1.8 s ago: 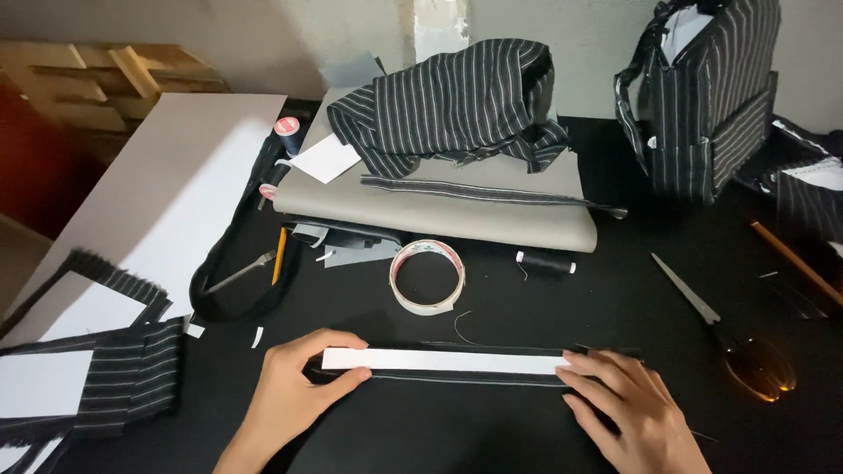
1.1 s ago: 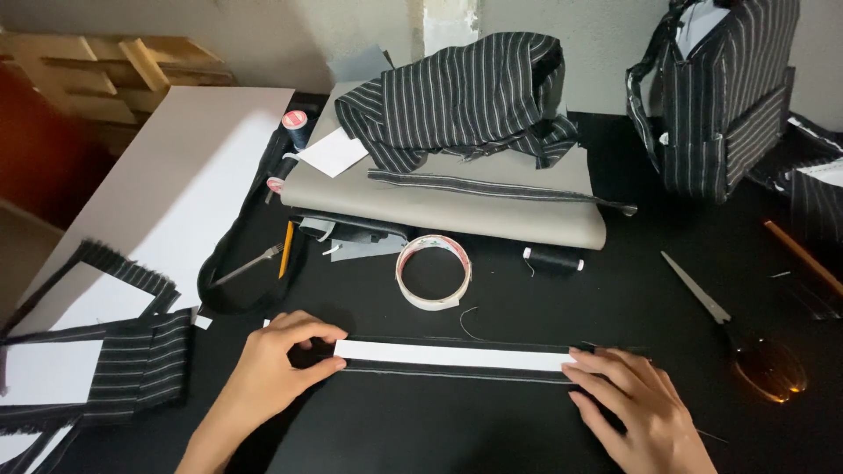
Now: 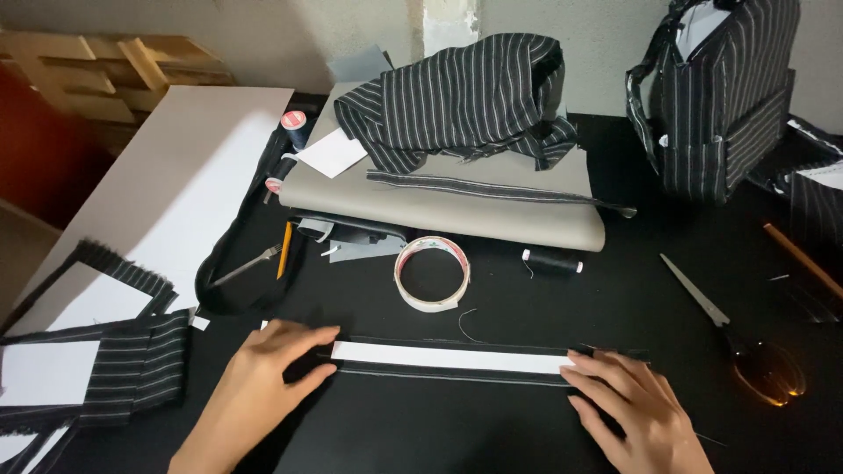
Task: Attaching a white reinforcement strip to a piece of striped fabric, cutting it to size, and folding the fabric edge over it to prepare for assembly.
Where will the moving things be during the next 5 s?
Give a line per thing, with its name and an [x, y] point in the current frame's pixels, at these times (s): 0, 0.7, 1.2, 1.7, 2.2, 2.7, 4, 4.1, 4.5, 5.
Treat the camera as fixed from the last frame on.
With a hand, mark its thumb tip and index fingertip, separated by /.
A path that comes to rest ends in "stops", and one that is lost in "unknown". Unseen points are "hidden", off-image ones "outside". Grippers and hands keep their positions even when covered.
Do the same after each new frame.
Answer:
left hand: [329, 372]/[336, 329] [335, 400]/[331, 347] [339, 399]/[335, 348] [337, 401]/[326, 345] [335, 402]/[330, 358] [339, 407]/[327, 347] [334, 413]/[319, 346] [337, 414]/[320, 347] [335, 415]/[318, 345] [337, 415]/[336, 350]
right hand: [576, 404]/[563, 367] [576, 408]/[564, 367] [575, 407]/[563, 366] [575, 407]/[563, 368] [576, 408]/[563, 366] [575, 408]/[562, 365] [539, 399]/[521, 356] [536, 392]/[516, 359] [543, 393]/[516, 363] [542, 393]/[518, 361]

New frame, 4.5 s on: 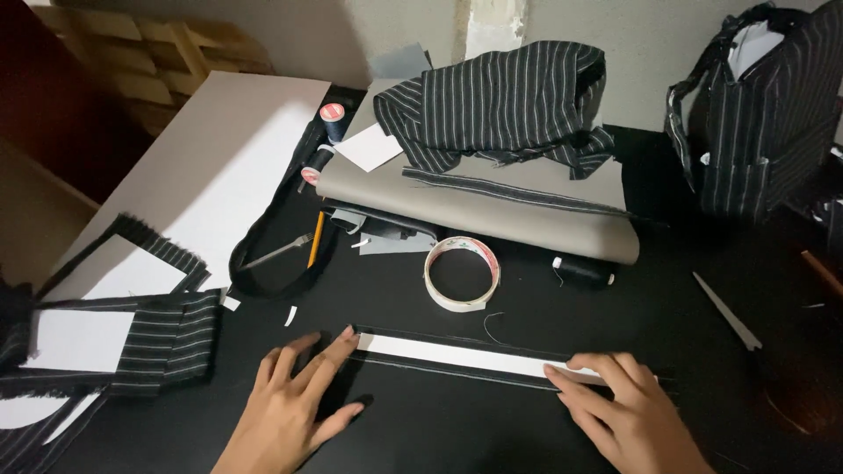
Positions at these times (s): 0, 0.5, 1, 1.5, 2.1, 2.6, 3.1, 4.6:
white reinforcement strip: [490, 361] [492, 360] [495, 362] [497, 360] [503, 362] [510, 365] [503, 364] [513, 388]
striped fabric strip: [501, 377] [502, 375] [504, 378] [506, 373] [505, 376] [508, 374] [502, 377] [511, 400]
left hand: [362, 405]/[351, 334] [365, 405]/[368, 341] [372, 409]/[365, 343] [524, 426]/[533, 378] [417, 415]/[391, 346] [529, 448]/[514, 366] [396, 393]/[362, 335] [384, 364]/[382, 361]
right hand: [569, 402]/[545, 369] [568, 401]/[546, 367] [568, 403]/[547, 369] [569, 398]/[549, 370] [573, 405]/[550, 372] [515, 421]/[520, 366] [611, 444]/[645, 377] [667, 417]/[658, 407]

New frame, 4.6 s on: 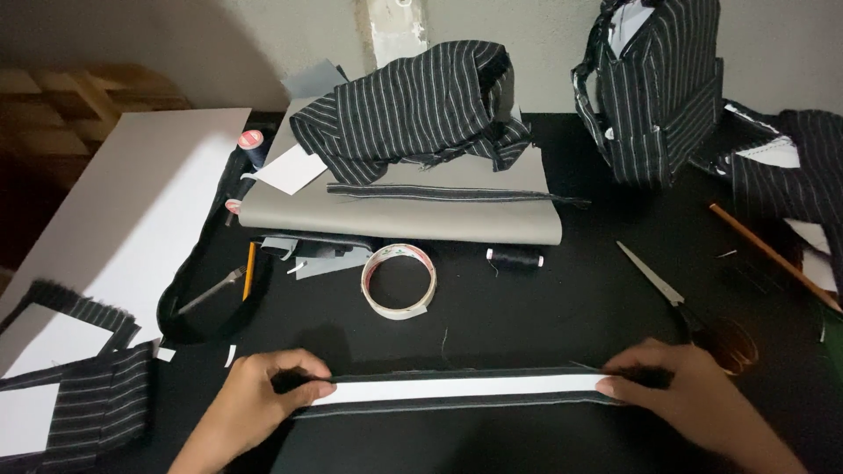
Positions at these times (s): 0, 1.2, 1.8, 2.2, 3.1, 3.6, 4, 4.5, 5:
white reinforcement strip: [461, 387] [443, 386] [443, 386] [442, 391] [424, 399] [404, 382] [397, 383] stops
striped fabric strip: [461, 399] [443, 399] [443, 400] [442, 403] [424, 410] [404, 392] [396, 396] stops
threaded sewing needle: [669, 417] [669, 417] [669, 417] [669, 417] hidden hidden hidden hidden [503, 402]
left hand: [331, 388]/[329, 385] [402, 462]/[387, 441] [329, 444]/[309, 439] [403, 426]/[414, 409] [462, 459]/[466, 417] [455, 454]/[452, 382] [537, 472]/[548, 456] [522, 436]/[539, 427] [499, 408]/[500, 431]
right hand: [607, 386]/[600, 377] [540, 427]/[514, 376] [537, 426]/[513, 375] [446, 416]/[422, 361] [680, 439]/[674, 382] [683, 427]/[679, 389] [688, 402]/[672, 404] [583, 427]/[581, 374] [518, 395]/[518, 347]

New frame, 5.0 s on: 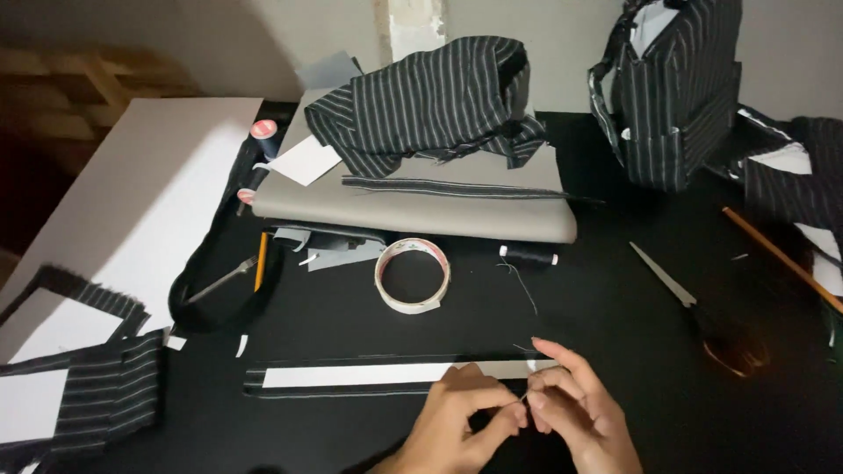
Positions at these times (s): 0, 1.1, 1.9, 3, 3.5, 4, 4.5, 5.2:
threaded sewing needle: [523, 398] [566, 390] [806, 284] [574, 368] [578, 354] [574, 361] stops
left hand: [523, 404]/[523, 426] [537, 418]/[531, 402] [528, 401]/[529, 386] [536, 380]/[543, 365] [533, 376]/[552, 362] [545, 400]/[553, 367] [546, 388]/[545, 371] [541, 370]/[537, 382]
right hand: [537, 392]/[536, 344] [584, 397]/[574, 395] [808, 306]/[792, 306] [584, 382]/[582, 372] [594, 371]/[587, 362] [588, 371]/[586, 360] [588, 379]/[574, 378] [590, 369]/[578, 379]

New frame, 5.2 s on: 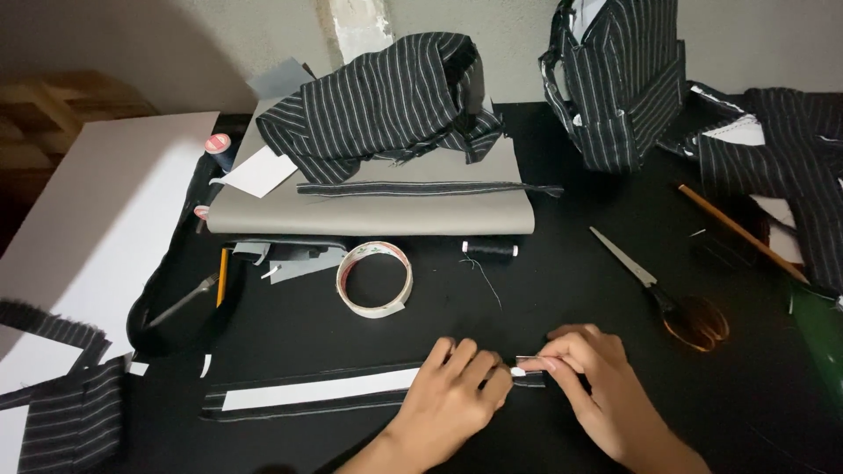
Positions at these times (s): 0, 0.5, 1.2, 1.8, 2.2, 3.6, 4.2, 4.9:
threaded sewing needle: [531, 357] [530, 352] [526, 364] [530, 359] [533, 352] [544, 344] [540, 353] [537, 374]
left hand: [498, 365]/[495, 378] [500, 361]/[500, 366] [498, 361]/[497, 370] [507, 371]/[502, 366] [507, 374]/[504, 363] [502, 364]/[491, 353] [509, 394]/[501, 352] [500, 375]/[495, 379]
right hand: [549, 359]/[540, 369] [550, 356]/[535, 368] [545, 366]/[541, 376] [547, 364]/[539, 371] [552, 358]/[539, 366] [558, 355]/[547, 357] [552, 362]/[549, 374] [546, 369]/[548, 386]

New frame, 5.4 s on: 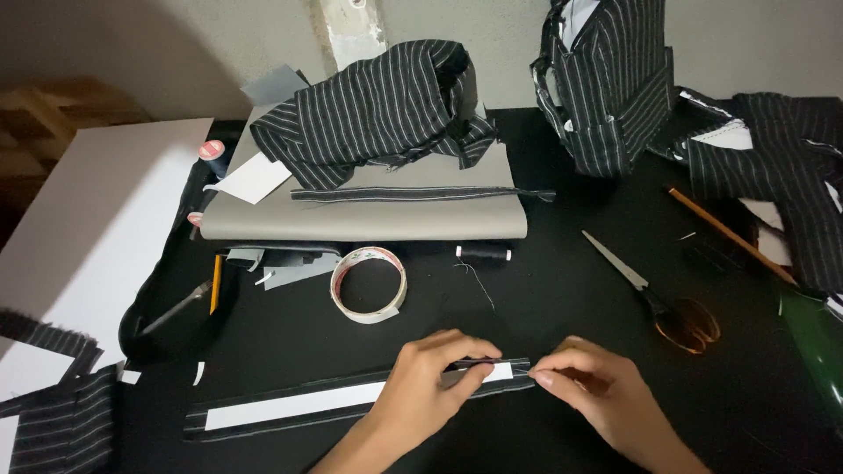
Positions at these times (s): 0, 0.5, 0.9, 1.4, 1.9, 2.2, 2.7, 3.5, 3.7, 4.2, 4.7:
white reinforcement strip: [362, 394] [364, 397] [363, 397] [364, 397] [364, 398] [364, 398] [365, 398] [370, 391] [384, 385] [374, 398] [349, 407]
striped fabric strip: [362, 407] [364, 410] [363, 411] [364, 410] [364, 411] [364, 411] [365, 411] [370, 404] [382, 395] [372, 410] [346, 419]
threaded sewing needle: [524, 373] [521, 371] [520, 372] [519, 370] [520, 365] [520, 369] [519, 370] [524, 373] [535, 394] [555, 341] hidden
left hand: [491, 367]/[499, 358] [494, 368]/[505, 358] [493, 368]/[504, 358] [492, 367]/[505, 357] [491, 369]/[506, 345] [492, 369]/[506, 350] [492, 369]/[512, 361] [500, 376]/[507, 354] [509, 388]/[510, 373] [502, 397]/[509, 364] [481, 377]/[484, 350]
right hand: [540, 379]/[528, 381] [535, 383]/[521, 380] [535, 389]/[524, 389] [535, 387]/[522, 388] [535, 387]/[524, 387] [535, 387]/[521, 386] [533, 387]/[520, 388] [554, 365]/[544, 344] [540, 377]/[526, 368] [618, 292]/[599, 303] [793, 142]/[756, 142]

